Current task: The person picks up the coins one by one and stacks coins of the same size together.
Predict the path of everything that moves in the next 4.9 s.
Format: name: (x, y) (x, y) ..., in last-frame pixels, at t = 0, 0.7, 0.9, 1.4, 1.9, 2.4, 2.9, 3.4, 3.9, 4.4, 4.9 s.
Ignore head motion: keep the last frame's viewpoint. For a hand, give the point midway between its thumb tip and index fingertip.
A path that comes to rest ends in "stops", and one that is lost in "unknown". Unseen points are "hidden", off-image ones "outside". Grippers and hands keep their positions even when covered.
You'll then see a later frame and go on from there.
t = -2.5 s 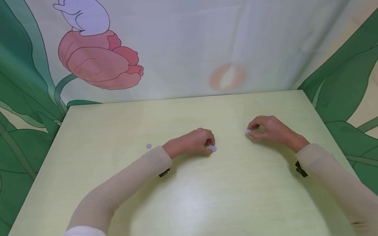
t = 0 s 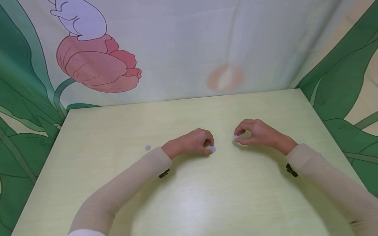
small silver coin: (235, 138) (229, 143) (226, 145) (220, 147) stops
left hand: (205, 146) (203, 146) (203, 146) (203, 146) (204, 146) (199, 143) (160, 141) (146, 146) (149, 145) stops
right hand: (227, 137) (221, 142) (219, 143) (214, 144) stops

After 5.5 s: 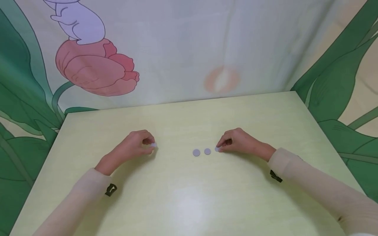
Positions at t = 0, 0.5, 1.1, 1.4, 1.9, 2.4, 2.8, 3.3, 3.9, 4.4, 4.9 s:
small silver coin: (154, 145) (162, 143) (165, 142) (168, 140) (184, 139) (199, 139) (206, 140) (208, 140) (211, 141) (216, 144) (217, 147)
left hand: (153, 144) (160, 142) (164, 141) (167, 140) (180, 138) (193, 138) (200, 138) (202, 139) (205, 140) (209, 142) (209, 144)

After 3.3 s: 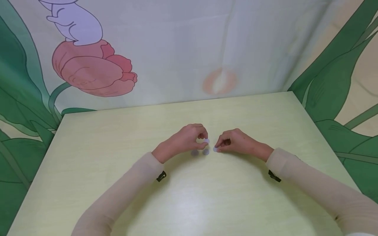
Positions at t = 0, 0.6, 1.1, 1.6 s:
small silver coin: (207, 141) (210, 142) (214, 144) (215, 148)
left hand: (200, 139) (203, 140) (207, 142) (207, 144)

